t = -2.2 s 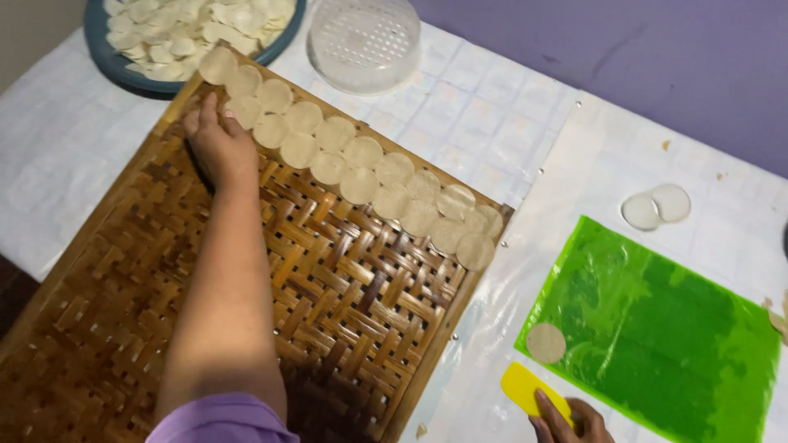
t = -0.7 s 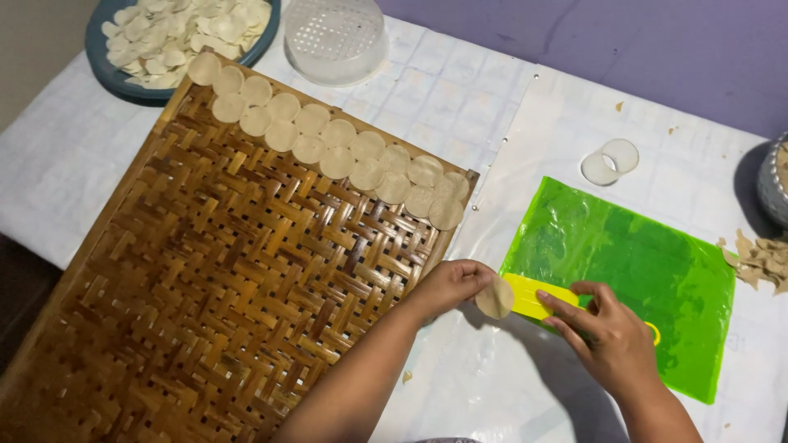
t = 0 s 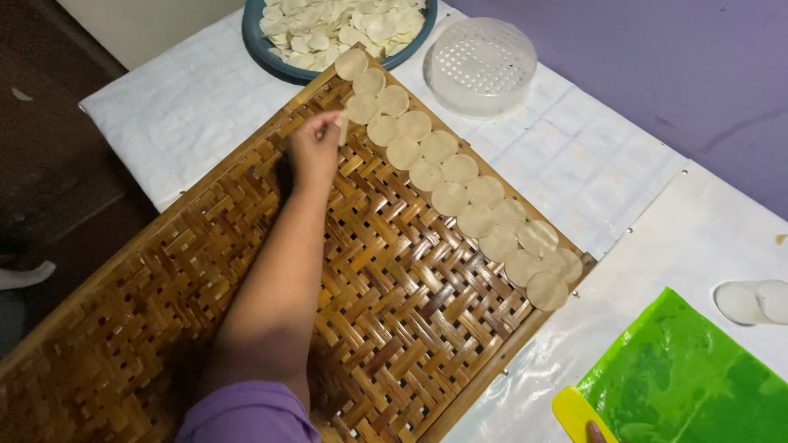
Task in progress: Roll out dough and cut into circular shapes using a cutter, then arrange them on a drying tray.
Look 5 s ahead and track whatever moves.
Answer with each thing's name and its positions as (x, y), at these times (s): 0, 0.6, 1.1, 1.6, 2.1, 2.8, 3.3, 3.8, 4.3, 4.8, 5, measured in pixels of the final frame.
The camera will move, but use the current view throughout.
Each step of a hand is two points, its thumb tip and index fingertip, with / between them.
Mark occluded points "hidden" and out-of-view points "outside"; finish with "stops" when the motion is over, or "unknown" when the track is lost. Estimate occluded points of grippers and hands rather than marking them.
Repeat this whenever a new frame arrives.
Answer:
round dough disc: (342, 127) (331, 86) (313, 96) (313, 96) hidden hidden hidden hidden hidden hidden hidden
yellow spatula: hidden hidden (580, 429) outside outside outside outside outside outside stops
main portion of beige dough: outside outside outside outside outside outside (725, 429) outside outside outside outside
left hand: (340, 126)/(345, 121) (318, 77)/(316, 74) (383, 135)/(361, 106) (616, 424)/(613, 377) (619, 418)/(606, 366) (619, 416)/(605, 371) (620, 416)/(607, 372) (618, 415)/(607, 368) outside outside outside

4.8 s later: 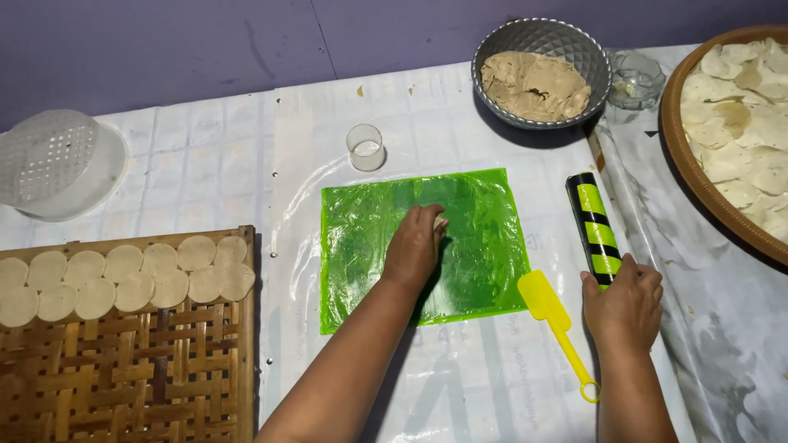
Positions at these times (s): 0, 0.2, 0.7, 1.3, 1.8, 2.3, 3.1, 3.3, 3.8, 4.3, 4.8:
main portion of beige dough: (438, 224) (431, 231) (405, 255) (405, 255) (405, 255) (405, 255) (405, 255) (405, 255) (405, 255) (405, 255) (411, 253)
green and black striped rolling pin: (600, 246) (597, 248) (450, 241) (512, 213) (443, 236) (421, 247) (418, 242) (420, 260) (420, 258) (414, 272) (487, 225)
left hand: (447, 232)/(441, 213) (458, 257)/(444, 227) (380, 209)/(362, 176) (446, 246)/(442, 219) (363, 221)/(328, 193) (381, 225)/(365, 194) (374, 216)/(356, 181) (382, 246)/(365, 212) (388, 246)/(370, 218) (380, 272)/(364, 240) (405, 276)/(400, 269)
right hand: (584, 278)/(629, 257) (589, 280)/(624, 259) (481, 267)/(479, 223) (520, 257)/(540, 221) (476, 261)/(474, 216) (432, 213)/(452, 186) (432, 200)/(452, 168) (441, 233)/(460, 201) (438, 240)/(459, 202) (434, 280)/(441, 239) (507, 271)/(521, 241)

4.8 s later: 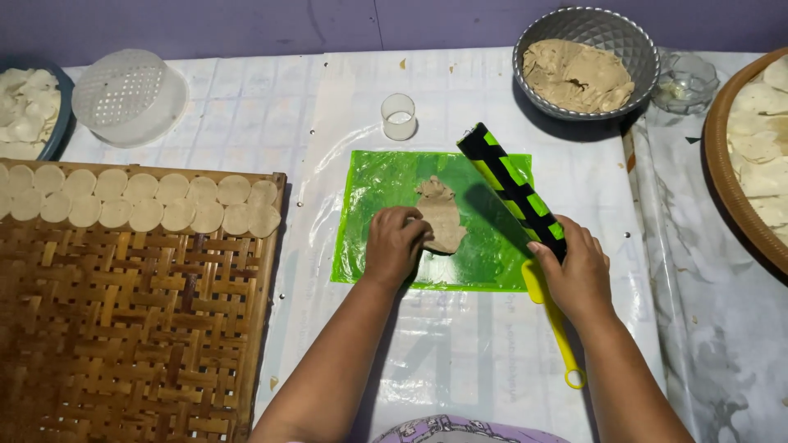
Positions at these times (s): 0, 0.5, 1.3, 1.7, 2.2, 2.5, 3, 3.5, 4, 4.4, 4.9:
green and black striped rolling pin: (517, 197) (514, 208) (455, 228) (449, 220) (454, 253) (457, 252) (456, 223) (454, 209) (450, 218) (445, 207) (444, 195)
left hand: (431, 239)/(427, 232) (441, 243)/(437, 211) (406, 214)/(399, 193) (404, 194)/(396, 170) (412, 260)/(400, 234) (426, 271)/(417, 236) (421, 238)/(417, 202) (416, 191)/(412, 177) (409, 210)/(402, 186) (403, 198)/(395, 177) (403, 170)/(394, 149)
right hand: (531, 245)/(550, 219) (533, 253)/(553, 225) (465, 226)/(479, 194) (462, 195)/(475, 167) (467, 233)/(473, 218) (447, 188)/(448, 179) (470, 214)/(487, 219) (465, 184)/(472, 162) (459, 203)/(479, 175) (453, 184)/(467, 156) (453, 152)/(474, 125)

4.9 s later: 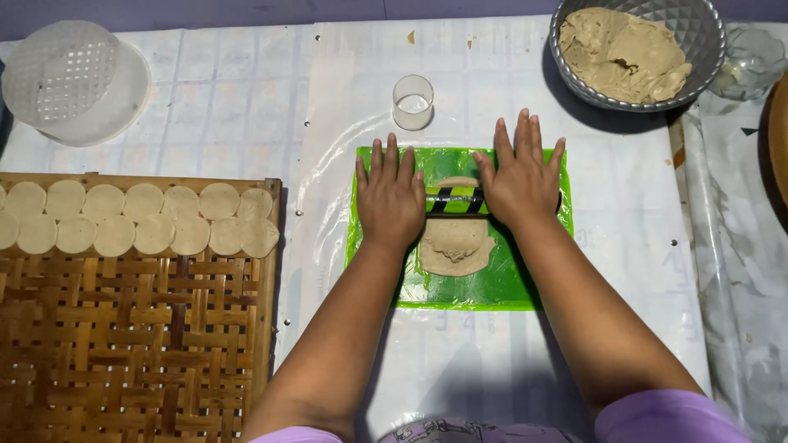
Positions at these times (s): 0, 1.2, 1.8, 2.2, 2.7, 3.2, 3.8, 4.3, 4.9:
green and black striped rolling pin: (465, 203) (468, 264) (473, 249) (469, 258) (463, 289) (471, 325) (460, 236) (462, 204) (454, 155)
left hand: (418, 173)/(407, 147) (413, 247)/(402, 211) (418, 228)/(409, 197) (410, 199)/(386, 164) (411, 263)/(396, 227) (422, 333)/(412, 296) (417, 215)/(397, 178) (410, 176)/(395, 144) (403, 123)/(385, 97)
right hand: (478, 152)/(503, 118) (497, 242)/(514, 208) (503, 216)/(514, 185) (505, 197)/(519, 163) (492, 261)/(502, 223) (526, 342)/(522, 303) (490, 214)/(513, 175) (493, 185)/(508, 158) (475, 118)/(487, 93)

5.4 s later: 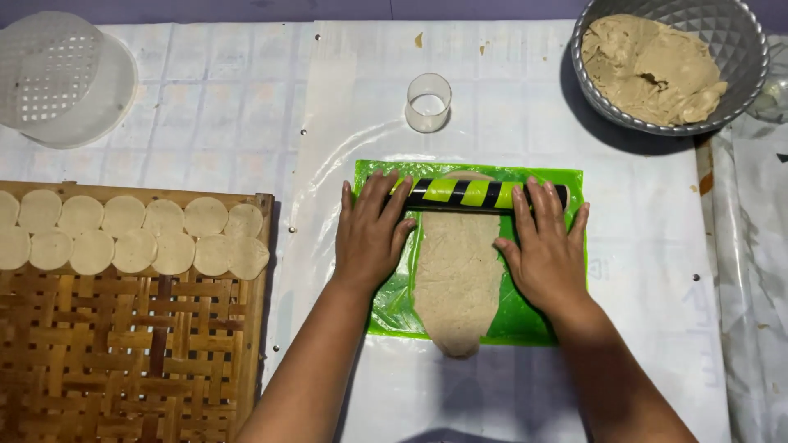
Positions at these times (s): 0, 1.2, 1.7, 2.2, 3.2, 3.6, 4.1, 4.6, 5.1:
yellow spatula: (608, 346) (608, 346) (608, 346) (608, 346) (608, 346) (608, 346) (608, 361) (508, 367) (536, 372)
green and black striped rolling pin: (470, 194) (474, 181) (483, 157) (478, 269) (472, 339) (472, 388) (380, 278) (335, 284) (335, 285)
left hand: (417, 220)/(407, 177) (418, 148)/(400, 120) (392, 89)/(381, 68) (401, 198)/(375, 161) (419, 295)/(395, 253) (437, 400)/(418, 354) (375, 347)/(341, 321) (349, 345)/(320, 316) (350, 347)/(322, 319)
right hand: (496, 237)/(518, 186) (503, 147)/(515, 138) (511, 183)/(526, 141) (501, 281)/(515, 228) (503, 285)/(511, 249) (507, 370)/(518, 324) (614, 404)/(618, 371) (479, 391)/(483, 383) (500, 390)/(502, 383)

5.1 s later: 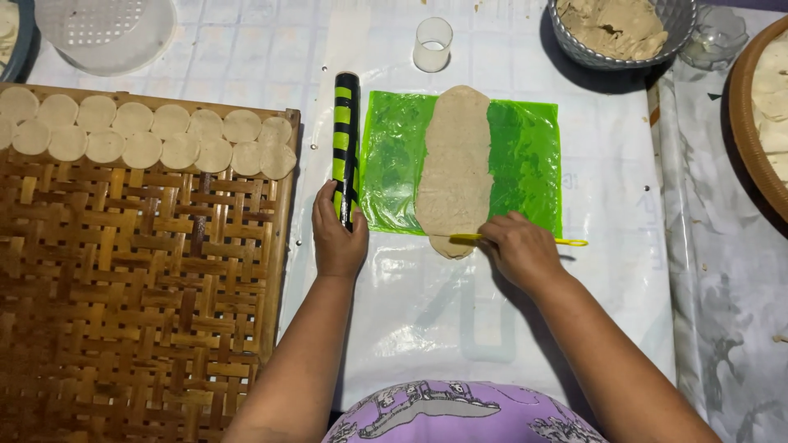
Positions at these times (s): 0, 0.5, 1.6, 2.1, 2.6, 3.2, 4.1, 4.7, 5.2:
yellow spatula: (511, 240) (536, 163) (497, 94) (496, 83) (520, 128) (520, 128) (520, 128) (520, 128) (554, 141)
green and black striped rolling pin: (345, 153) (344, 155) (341, 153) (340, 154) (342, 154) (340, 158) (334, 165) (338, 165) (348, 156)
small dough trimming: hidden hidden (455, 92) (455, 85) (452, 87) (437, 250) (416, 260) (416, 166) (424, 154)
small dough trimming: (451, 247) (451, 247) (451, 247) (451, 247) (451, 247) (433, 258) (417, 266) (415, 173) (423, 162)
right hand: (480, 246)/(483, 240) (512, 161)/(516, 154) (480, 89)/(483, 80) (484, 83)/(489, 74) (458, 88)/(463, 82) (440, 271)/(443, 251) (433, 269)/(433, 255) (425, 156)/(435, 155) (570, 176)/(577, 168)

